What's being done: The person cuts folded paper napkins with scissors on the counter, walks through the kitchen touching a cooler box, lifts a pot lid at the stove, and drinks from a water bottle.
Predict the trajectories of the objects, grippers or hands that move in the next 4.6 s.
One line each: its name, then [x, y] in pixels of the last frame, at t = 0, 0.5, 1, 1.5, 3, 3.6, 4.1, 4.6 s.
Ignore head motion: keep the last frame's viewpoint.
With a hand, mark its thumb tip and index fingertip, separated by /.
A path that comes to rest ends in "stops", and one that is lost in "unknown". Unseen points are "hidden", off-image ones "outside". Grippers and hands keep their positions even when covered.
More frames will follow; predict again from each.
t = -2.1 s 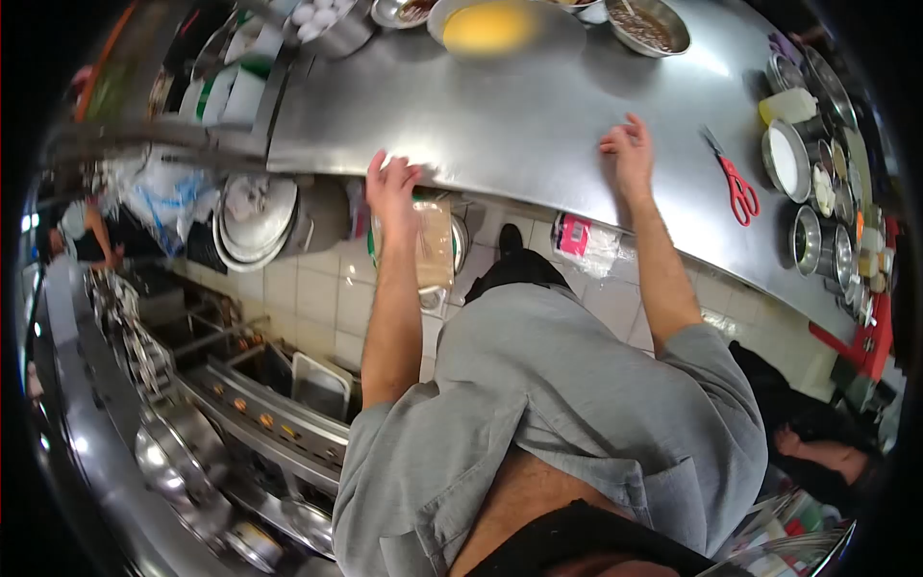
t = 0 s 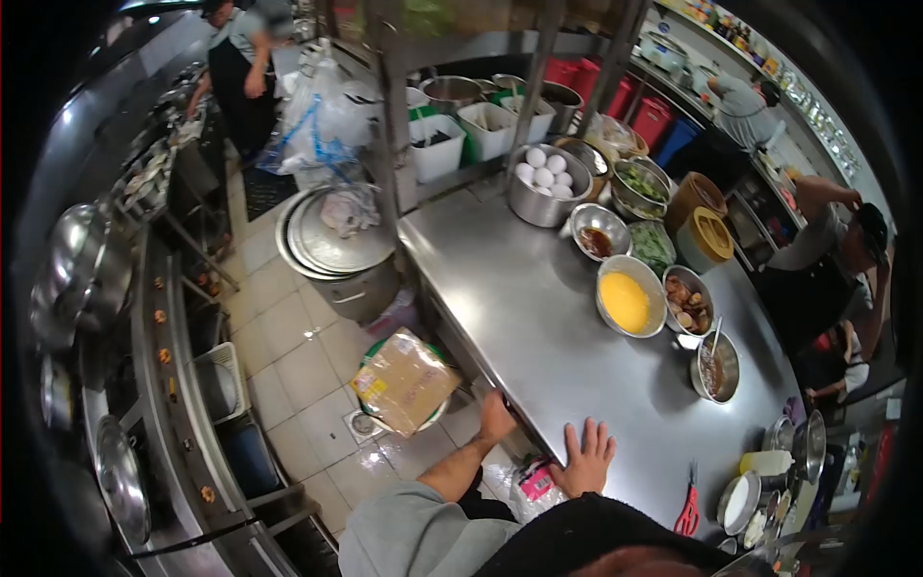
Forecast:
black metal water bottle: hidden [384, 442] [267, 504] hidden hidden hidden hidden hidden
left hand: [520, 407]/[510, 386] [408, 454]/[369, 419] [340, 513]/[205, 466] unknown
right hand: [555, 463]/[571, 424] [530, 439]/[524, 421] unknown

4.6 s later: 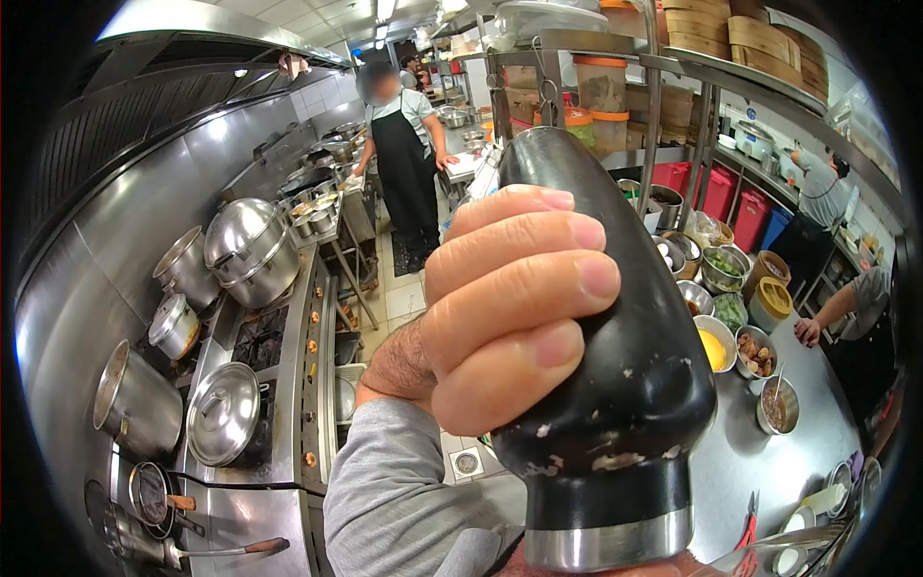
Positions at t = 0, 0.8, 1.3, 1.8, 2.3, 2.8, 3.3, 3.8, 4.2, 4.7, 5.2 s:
black metal water bottle: [601, 343] [621, 322] [676, 327] [665, 388] [695, 421] [726, 451] hidden hidden hidden hidden hidden
left hand: [663, 350]/[560, 335] [688, 342]/[589, 321] [675, 337]/[659, 313] [674, 391]/[668, 346] [708, 430]/[706, 394] [731, 465]/[734, 433] unknown
right hand: [661, 435]/[674, 426] [660, 437]/[674, 427] [660, 436]/[673, 427] [662, 440]/[677, 432] [686, 487]/[699, 485] [715, 559]/[728, 555] unknown

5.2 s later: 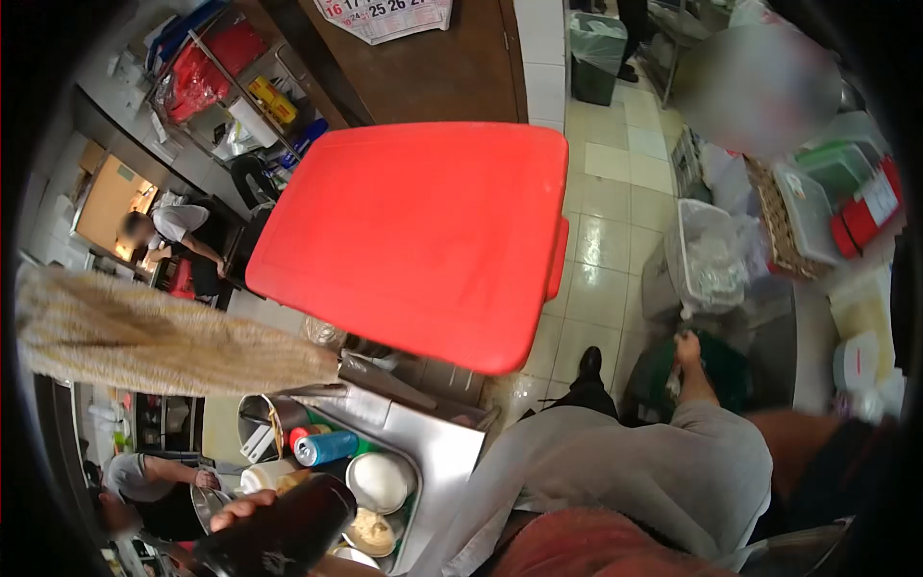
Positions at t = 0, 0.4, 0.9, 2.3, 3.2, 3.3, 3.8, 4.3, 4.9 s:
black metal water bottle: [277, 534] [385, 133] [434, 29] [371, 40] outside outside outside outside outside
left hand: outside/[227, 519] [430, 140]/[347, 118] [469, 29]/[429, 21] [389, 40]/[354, 39] outside outside outside outside outside
right hand: [676, 332]/[681, 329] [648, 260]/[648, 258] [638, 204]/[639, 206] [492, 120]/[490, 120] [322, 121]/[307, 121] [322, 138]/[303, 139] [331, 150]/[313, 159] stops

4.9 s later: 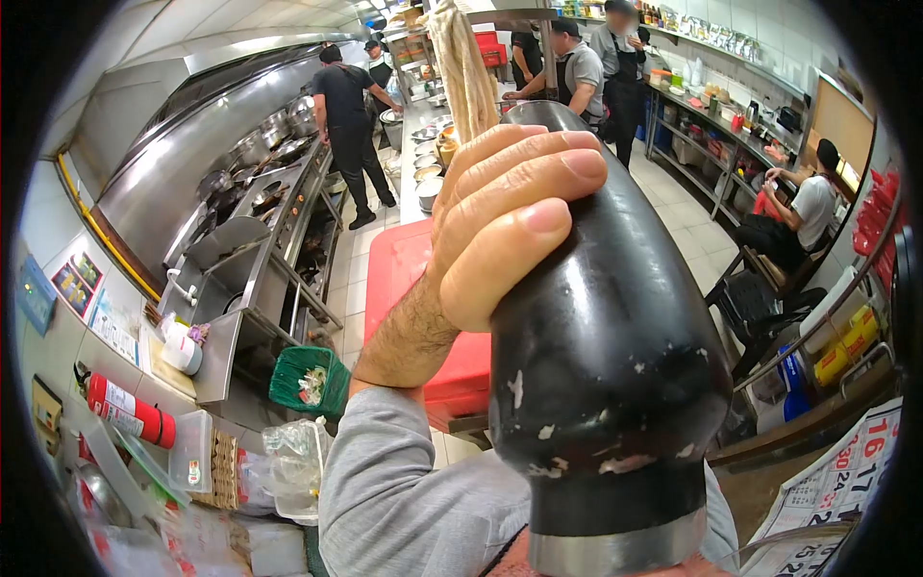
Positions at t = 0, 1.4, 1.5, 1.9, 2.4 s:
black metal water bottle: [606, 335] [630, 326] [615, 324] [553, 327] [485, 330]
left hand: [603, 243]/[577, 217] [622, 219]/[601, 204] [612, 199]/[610, 149] [561, 208]/[507, 168] [501, 259]/[426, 233]

